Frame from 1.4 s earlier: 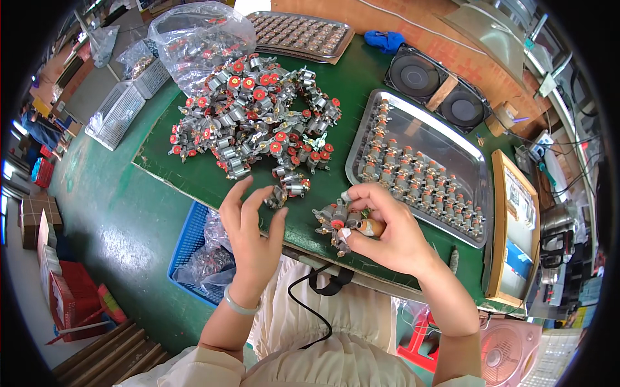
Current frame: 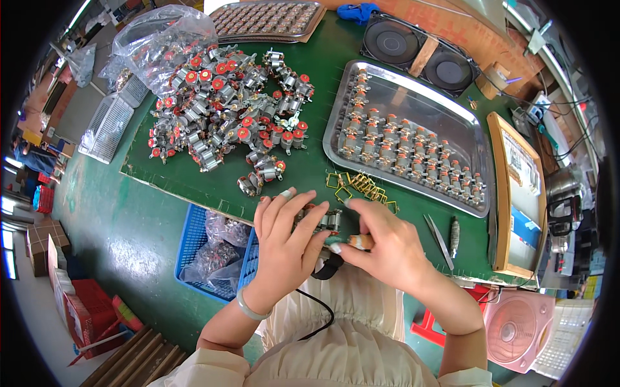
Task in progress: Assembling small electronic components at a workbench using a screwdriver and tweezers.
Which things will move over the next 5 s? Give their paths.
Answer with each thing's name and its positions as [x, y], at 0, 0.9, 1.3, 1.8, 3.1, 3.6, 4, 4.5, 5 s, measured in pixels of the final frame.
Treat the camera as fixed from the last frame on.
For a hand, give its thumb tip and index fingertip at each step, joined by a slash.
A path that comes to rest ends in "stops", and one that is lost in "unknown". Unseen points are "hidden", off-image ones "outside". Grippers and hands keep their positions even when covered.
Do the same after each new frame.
orange-handled screwdriver: [359, 242] [396, 262] [412, 251] [397, 263] [437, 218] [445, 228] [437, 242] [424, 235] [423, 238]
bunch of metal components with red caps: [320, 221] [288, 210] stops
small metal component with red cap: hidden [367, 237] [374, 233] [383, 235] [398, 215] [403, 210] [396, 192] [400, 188] [401, 190]
left hand: [322, 231]/[324, 208] [362, 253]/[363, 219] [367, 239]/[370, 207] [371, 242]/[379, 226] [393, 216]/[391, 204] [398, 219]/[395, 199] [391, 194]/[388, 172] [396, 193]/[391, 168] [397, 202]/[389, 169]
right hand: [349, 242]/[356, 210] [369, 255]/[378, 216] [386, 249]/[393, 227] [398, 249]/[402, 230] [413, 218]/[411, 192] [421, 222]/[432, 196] [437, 253]/[443, 227] [425, 246]/[434, 223] [428, 247]/[422, 229]

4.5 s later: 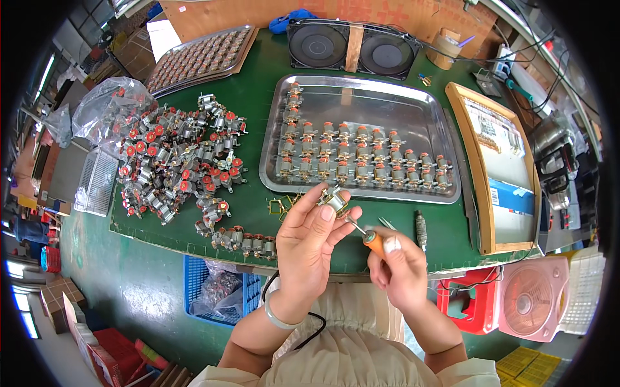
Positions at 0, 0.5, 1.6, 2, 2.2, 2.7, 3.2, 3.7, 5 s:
orange-handled screwdriver: [374, 242] [373, 246] [428, 232] [408, 213] [401, 213] [399, 211] [395, 209] [395, 212] [429, 237]
small metal component with red cap: [333, 201] [329, 205] [354, 230] [366, 241] [365, 242] [367, 243] [366, 242] [365, 240] [377, 243]
left hand: [325, 209]/[323, 183] [324, 219]/[313, 187] [349, 240]/[345, 211] [364, 251]/[367, 230] [362, 251]/[366, 231] [361, 252]/[367, 232] [363, 252]/[366, 232] [361, 251]/[365, 232] [362, 234]/[376, 221]
right hand: [377, 252]/[383, 227] [377, 254]/[372, 235] [433, 230]/[439, 209] [407, 224]/[422, 180] [404, 223]/[410, 180] [410, 209]/[406, 173] [399, 211]/[399, 168] [397, 214]/[401, 175] [402, 234]/[395, 224]

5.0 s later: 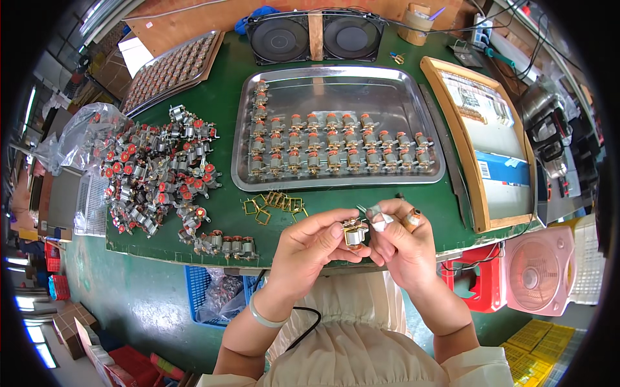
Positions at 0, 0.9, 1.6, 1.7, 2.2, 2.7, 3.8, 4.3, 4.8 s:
orange-handled screwdriver: [411, 222] [416, 204] [384, 200] [389, 197] [387, 210] [396, 237] [391, 234] [392, 222] [394, 253]
small metal component with red cap: [355, 233] [356, 230] [353, 230] [355, 231] [356, 230] [354, 229] [352, 223] [340, 215] [347, 214]
metal tweezers: [363, 210] [363, 210] [363, 210] [363, 210] [363, 210] [363, 210] [363, 210] [375, 209] [367, 227]
left hand: [336, 225]/[352, 210] [353, 240]/[357, 217] [351, 240]/[354, 220] [352, 241]/[355, 221] [354, 239]/[355, 219] [339, 225]/[351, 208] [339, 228]/[340, 218] [326, 220]/[327, 214] [344, 227]/[338, 215]
right hand: [380, 221]/[372, 211] [407, 215]/[418, 172] [386, 203]/[392, 164] [385, 197]/[391, 163] [366, 199]/[405, 204] [370, 244]/[369, 225] [365, 240]/[367, 225] [385, 226]/[391, 208] [378, 241]/[377, 229]

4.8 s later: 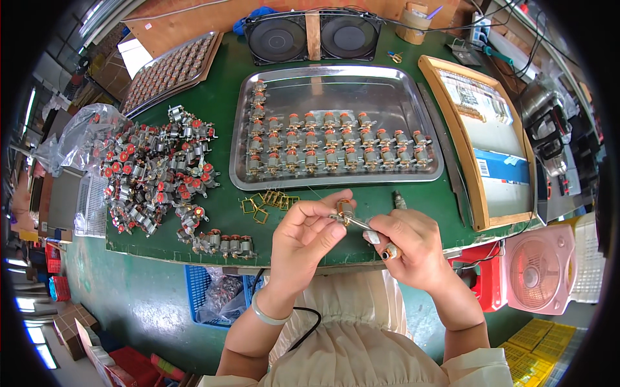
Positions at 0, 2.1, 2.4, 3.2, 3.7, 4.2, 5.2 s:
orange-handled screwdriver: [391, 252] hidden hidden [375, 163] [260, 257] [251, 261] [320, 233]
bunch of metal components with red caps: [223, 244] [223, 244] [223, 244] [250, 247] [237, 222] [231, 235] [219, 230]
small metal component with red cap: [344, 212] [402, 125] [392, 124] [379, 120] stops
metal tweezers: [364, 225] [382, 231] stops
left hand: [341, 225]/[334, 213] [356, 232]/[334, 185] [300, 252]/[302, 237] [247, 262]/[247, 233] [249, 232]/[229, 207] [247, 240]/[226, 214] [276, 237]/[271, 223]
right hand: [375, 239]/[374, 227] [405, 133]/[401, 126] [402, 125]/[395, 120] [383, 165]/[365, 152] [272, 241]/[236, 219] [255, 247]/[223, 236] [299, 240]/[300, 229]

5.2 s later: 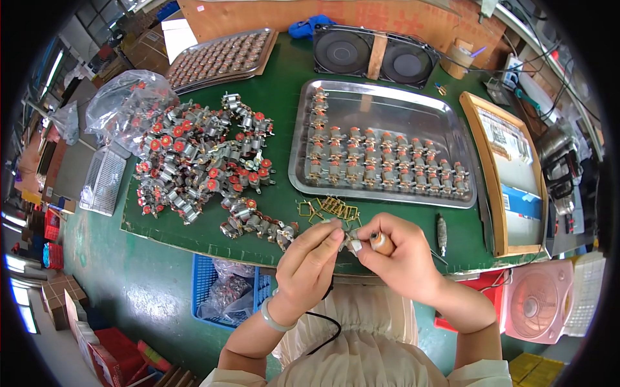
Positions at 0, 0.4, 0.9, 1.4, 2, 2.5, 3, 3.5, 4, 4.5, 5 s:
orange-handled screwdriver: [382, 244] [382, 232] [410, 239] [415, 229] [415, 226] [440, 241] [407, 256] [398, 246] [399, 245] [399, 247] [401, 257]
small metal component with red cap: [347, 237] [292, 226] [340, 239] [370, 235] [372, 227] [369, 230] [359, 213] [363, 209] [361, 210] [364, 214] [369, 221]
small brass frame clip: [351, 214] [351, 214] [377, 229] [374, 229] [377, 222] [373, 228] [360, 211] [364, 206] [363, 208] [367, 211] [372, 217]
left hand: [336, 243]/[341, 229] [292, 237]/[280, 212] [330, 242]/[330, 228] [365, 237]/[362, 225] [365, 230]/[362, 219] [365, 240]/[360, 222] [349, 221]/[349, 195] [357, 217]/[351, 192] [357, 220]/[350, 195] [361, 226]/[351, 197] [364, 230]/[356, 201]
right hand: [360, 248]/[364, 238] [367, 233]/[371, 210] [388, 243]/[395, 204] [388, 236]/[389, 208] [388, 228]/[390, 207] [416, 242]/[415, 214] [402, 266]/[410, 245] [401, 255]/[405, 241] [401, 257]/[406, 241] [423, 240]/[401, 239] [422, 233]/[400, 258]

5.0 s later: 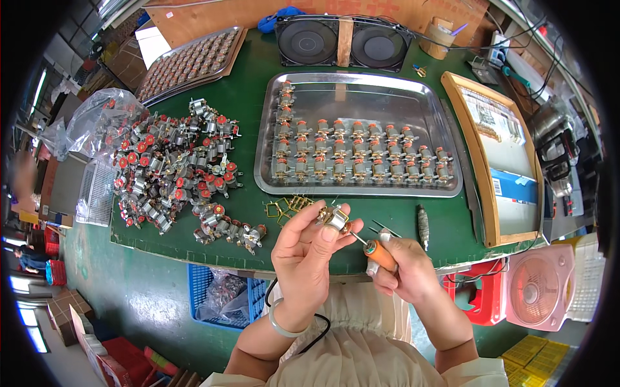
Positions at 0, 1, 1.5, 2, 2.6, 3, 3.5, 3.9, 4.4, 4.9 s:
orange-handled screwdriver: [377, 253] [390, 207] [390, 203] [395, 202] [395, 202] [394, 208] [418, 241] [431, 239] [428, 256] [400, 261]
small metal component with red cap: [333, 219] [361, 237] [364, 237] [367, 236] [366, 236] [365, 235] [366, 231] [378, 237] [378, 235] [356, 208]
small brass frame clip: [330, 217] [360, 237] [363, 237] [367, 236] [366, 236] [364, 235] [364, 230] [376, 234] [377, 231] [353, 206]
left hand: [327, 230]/[318, 198] [356, 247]/[361, 227] [358, 247]/[362, 227] [362, 245]/[364, 226] [360, 244]/[364, 225] [361, 245]/[363, 225] [351, 223]/[363, 210] [363, 228]/[378, 216] [371, 243]/[376, 212] [347, 221]/[350, 191]
right hand: [398, 227]/[376, 254] [399, 214]/[398, 172] [395, 202]/[392, 164] [388, 196]/[392, 160] [390, 198]/[394, 161] [372, 192]/[412, 202] [389, 235]/[383, 226] [399, 229]/[394, 219] [433, 231]/[415, 226] [391, 265]/[401, 250]

